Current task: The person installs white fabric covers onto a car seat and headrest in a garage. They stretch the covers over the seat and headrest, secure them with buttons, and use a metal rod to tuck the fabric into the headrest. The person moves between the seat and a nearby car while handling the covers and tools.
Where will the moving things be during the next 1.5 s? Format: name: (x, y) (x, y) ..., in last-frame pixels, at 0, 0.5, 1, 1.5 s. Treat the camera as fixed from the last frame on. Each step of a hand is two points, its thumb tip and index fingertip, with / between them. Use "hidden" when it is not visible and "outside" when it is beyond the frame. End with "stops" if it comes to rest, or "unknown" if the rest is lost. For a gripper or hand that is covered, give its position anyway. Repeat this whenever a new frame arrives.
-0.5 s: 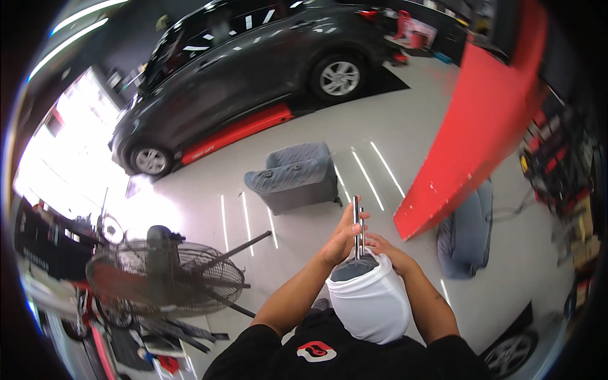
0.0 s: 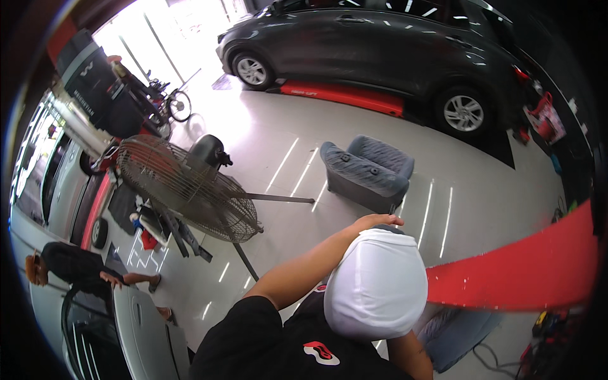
gray headrest with white fabric cover: (375, 282) (381, 221) (378, 191) (374, 189)
left hand: (395, 216)/(400, 222) (377, 156)/(383, 166) (362, 132)/(366, 144) (361, 145)/(364, 152)
right hand: (393, 260)/(372, 252) (411, 165)/(391, 170) (385, 126)/(384, 134) (405, 158)/(394, 147)

